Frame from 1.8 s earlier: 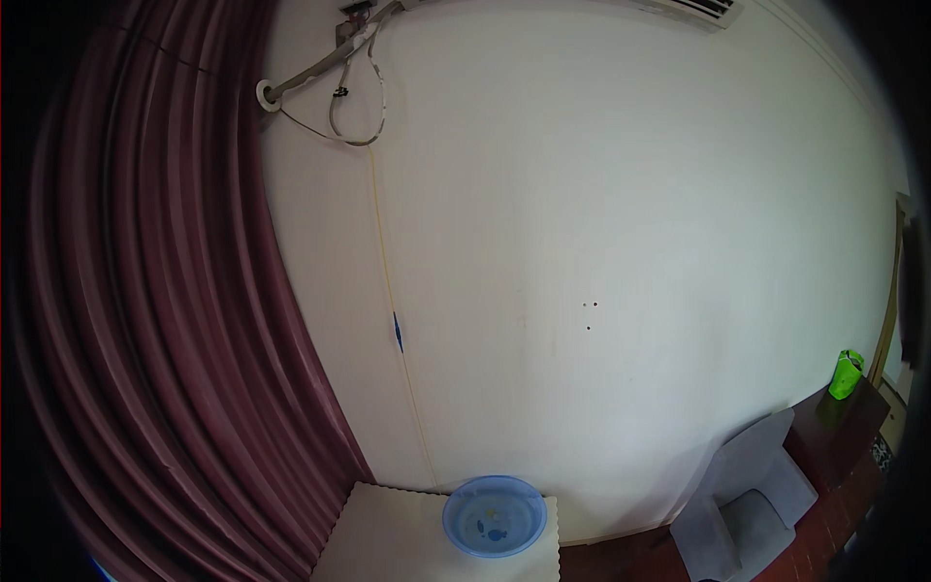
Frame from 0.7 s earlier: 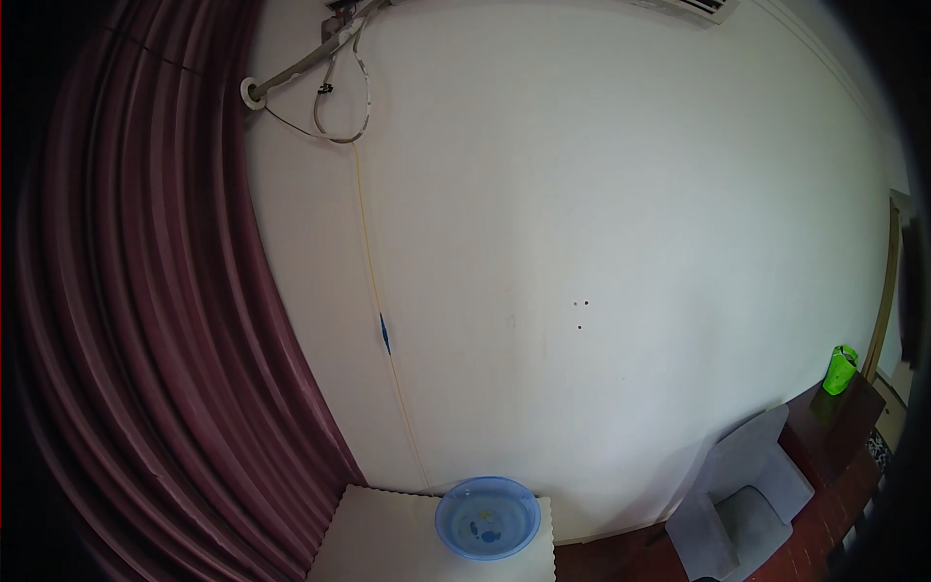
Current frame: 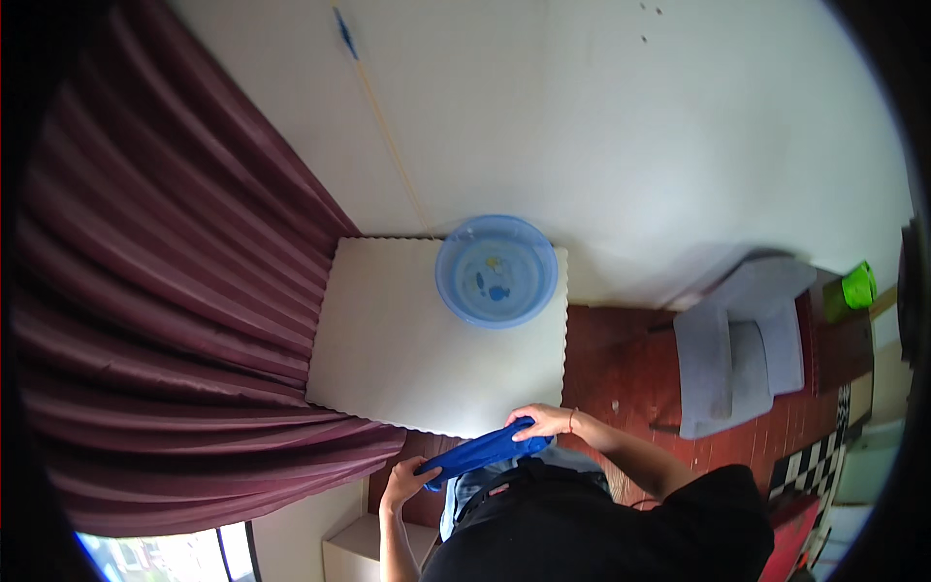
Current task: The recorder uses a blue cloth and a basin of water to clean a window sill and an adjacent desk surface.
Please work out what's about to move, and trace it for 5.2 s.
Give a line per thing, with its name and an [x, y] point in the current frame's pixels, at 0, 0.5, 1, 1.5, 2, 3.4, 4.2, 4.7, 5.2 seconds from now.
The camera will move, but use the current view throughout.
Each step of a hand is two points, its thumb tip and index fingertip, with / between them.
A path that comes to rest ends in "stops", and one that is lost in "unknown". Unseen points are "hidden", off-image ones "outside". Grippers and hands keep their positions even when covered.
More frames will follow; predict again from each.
blue cloth: [483, 451] [428, 475] [394, 450] [389, 401] [411, 365] [490, 356] [350, 366] [396, 375] [492, 318]
left hand: [438, 467]/[432, 465] [394, 458]/[386, 471] [388, 436]/[400, 438] [352, 376]/[348, 360] [414, 381]/[410, 358] [512, 386]/[500, 362] [344, 373]/[332, 359] [412, 410]/[402, 391] [468, 337]/[468, 317]
right hand: [513, 441]/[505, 427] [474, 461]/[491, 456] [408, 448]/[417, 429] [444, 385]/[443, 374] [422, 378]/[438, 356] [526, 373]/[528, 348] [356, 364]/[347, 343] [427, 391]/[422, 370] [513, 318]/[517, 310]

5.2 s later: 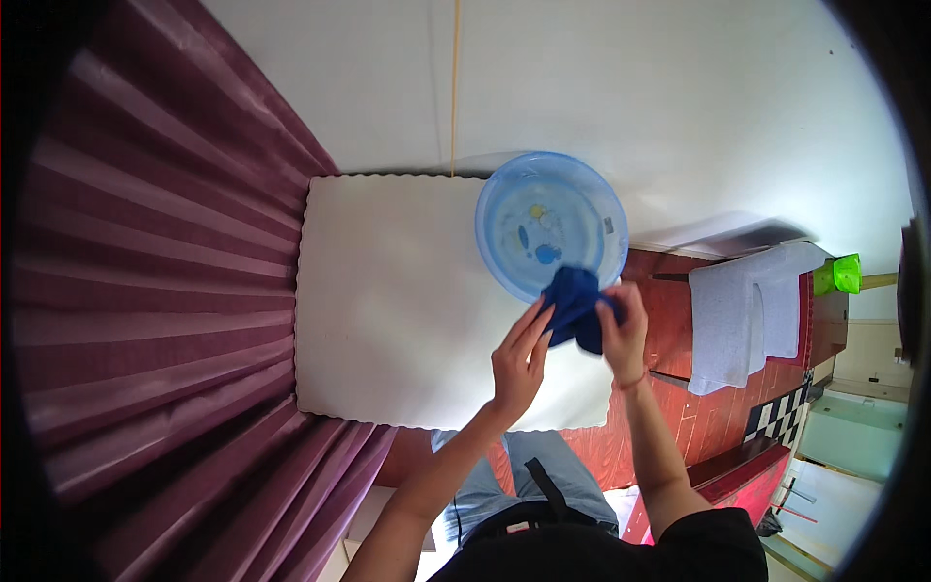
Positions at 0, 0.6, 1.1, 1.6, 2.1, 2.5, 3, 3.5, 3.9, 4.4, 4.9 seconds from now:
blue cloth: [576, 304] [549, 231] [552, 251] [526, 255] [556, 248] [586, 253] [593, 228] [579, 213] [564, 211] [582, 189] [553, 207]
left hand: [546, 331]/[549, 305] [529, 355]/[532, 334] [527, 345]/[529, 325] [529, 310]/[531, 298] [523, 257]/[530, 278] [549, 209]/[555, 209] [601, 189]/[596, 179] [591, 187]/[579, 172] [558, 169]/[547, 173] [580, 139]/[582, 165] [537, 163]/[544, 178]
right hand: [598, 301]/[603, 291] [529, 277]/[530, 264] [566, 235]/[570, 223] [539, 243]/[552, 232] [569, 247]/[577, 239] [613, 244]/[613, 241] [612, 193]/[571, 206] [567, 251]/[555, 213] [551, 243]/[564, 196] [569, 218]/[581, 168] [550, 224]/[558, 188]

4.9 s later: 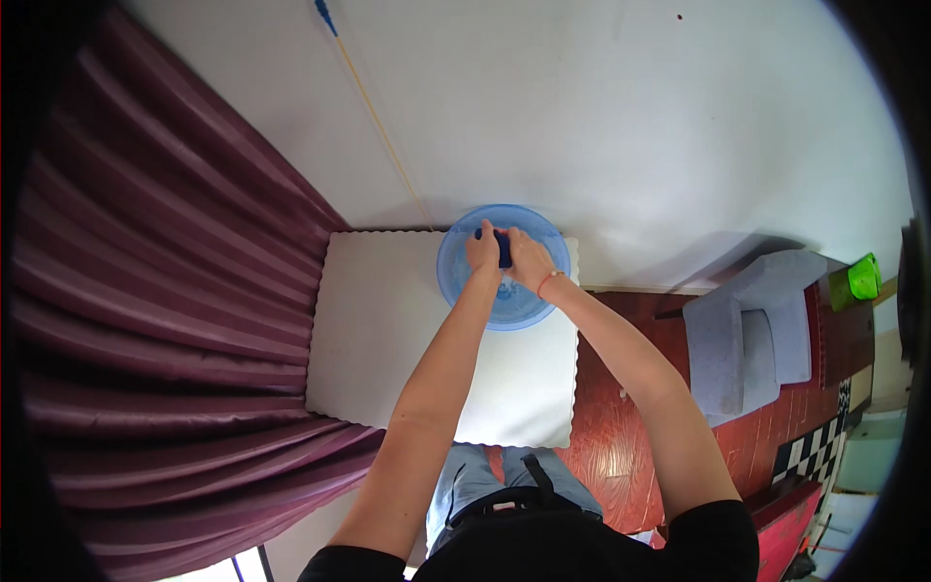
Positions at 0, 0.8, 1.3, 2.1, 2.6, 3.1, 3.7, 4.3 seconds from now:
blue cloth: [502, 249] [420, 480] outside [236, 536] [262, 554] outside [255, 521] [172, 562]
left hand: [486, 215]/[498, 227] [431, 505]/[426, 500] outside [226, 556]/[213, 564] [269, 558]/[254, 559] outside [255, 518]/[232, 527] outside
right hand: [500, 261]/[504, 233] [402, 450]/[384, 439] outside/[353, 578] [232, 502]/[210, 484] [279, 556]/[255, 542] outside [259, 508]/[243, 487] [160, 542]/[134, 526]

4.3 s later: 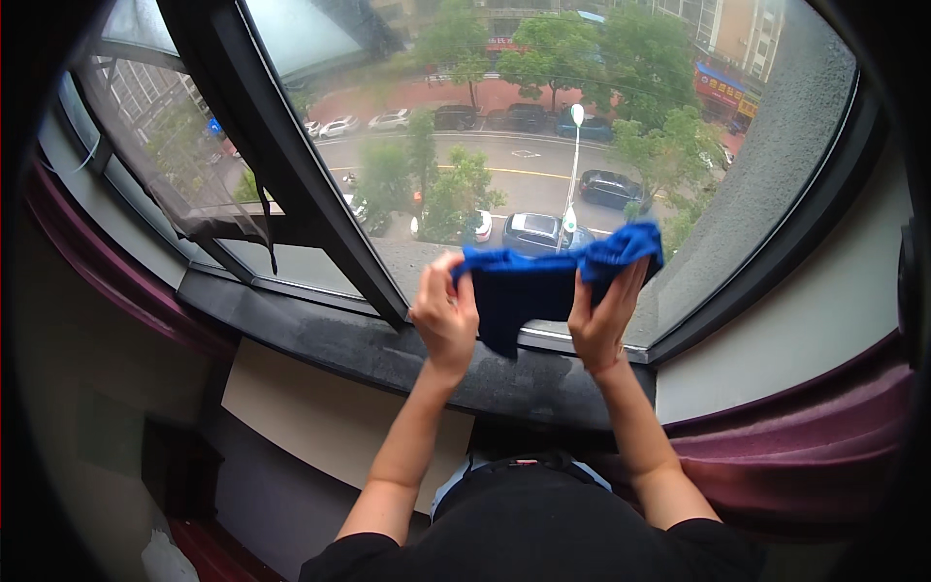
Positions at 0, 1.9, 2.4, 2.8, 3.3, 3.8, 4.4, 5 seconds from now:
blue cloth: [538, 285] [560, 280] [368, 111] [427, 230] [559, 169] outside [307, 135] [602, 242]
left hand: [462, 271]/[457, 259] [533, 351]/[541, 335] [343, 200]/[316, 164] [450, 232]/[433, 199] [514, 189]/[507, 150] unknown
right hand: [577, 272]/[633, 243] [521, 309]/[529, 239] [444, 39]/outside [466, 235]/[473, 212] [650, 141]/[734, 108] unknown

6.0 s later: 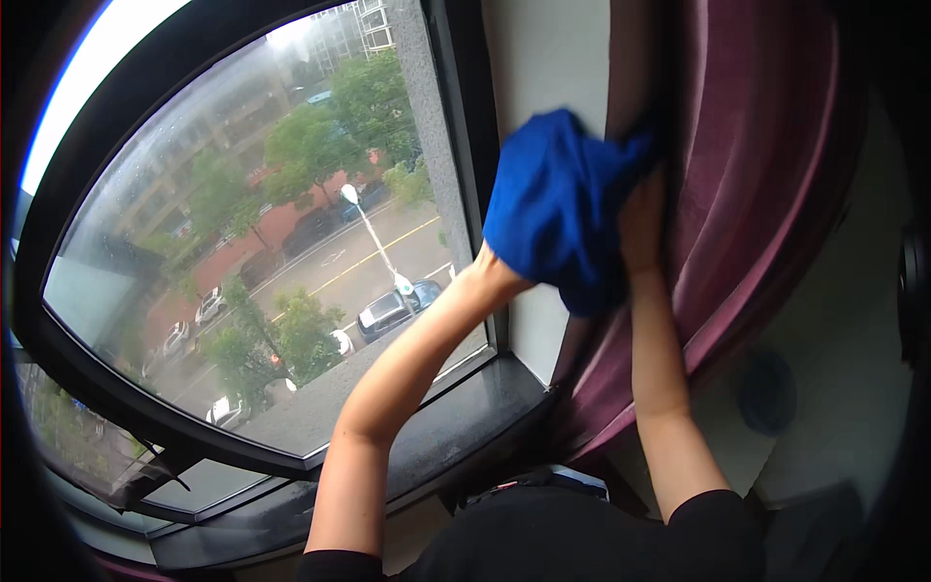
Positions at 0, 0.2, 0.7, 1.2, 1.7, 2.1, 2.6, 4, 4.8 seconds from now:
blue cloth: [564, 207] [685, 64] [553, 345] [587, 190] [559, 389] [490, 413] [345, 484] [433, 432] [339, 486]
left hand: [587, 229]/[591, 183] [679, 45]/outside [573, 363]/[575, 342] [597, 219]/[588, 200] [546, 414]/[541, 390] [492, 434]/[477, 424] [349, 491]/[334, 485] [438, 446]/[416, 436] [344, 504]/[317, 492]
right hand: [620, 165]/[627, 145] [694, 14]/outside [586, 330]/[602, 300] [626, 182]/[640, 159] [588, 394]/[591, 375] [501, 422]/[494, 399] [350, 481]/[332, 473] [455, 438]/[451, 422] [359, 498]/[350, 468]

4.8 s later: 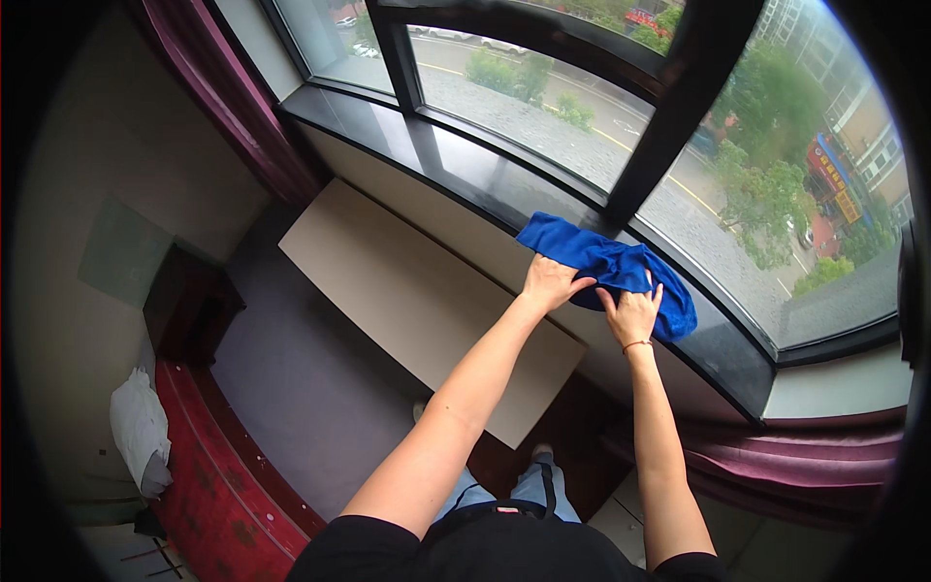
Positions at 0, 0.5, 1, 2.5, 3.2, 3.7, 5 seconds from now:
blue cloth: [608, 266] [474, 175] [459, 162] [324, 107] [393, 127] [459, 161] [412, 60]
left hand: [595, 282]/[594, 247] [460, 190]/[453, 157] [449, 180]/[442, 145] [312, 112]/[315, 100] [391, 136]/[385, 136] [453, 171]/[454, 158] [414, 76]/[416, 58]
right hand: [598, 292]/[624, 268] [463, 211]/[490, 166] [447, 195]/[475, 155] [304, 115]/[314, 100] [381, 136]/[405, 120] [477, 166]/[496, 158] [431, 47]/[453, 39]

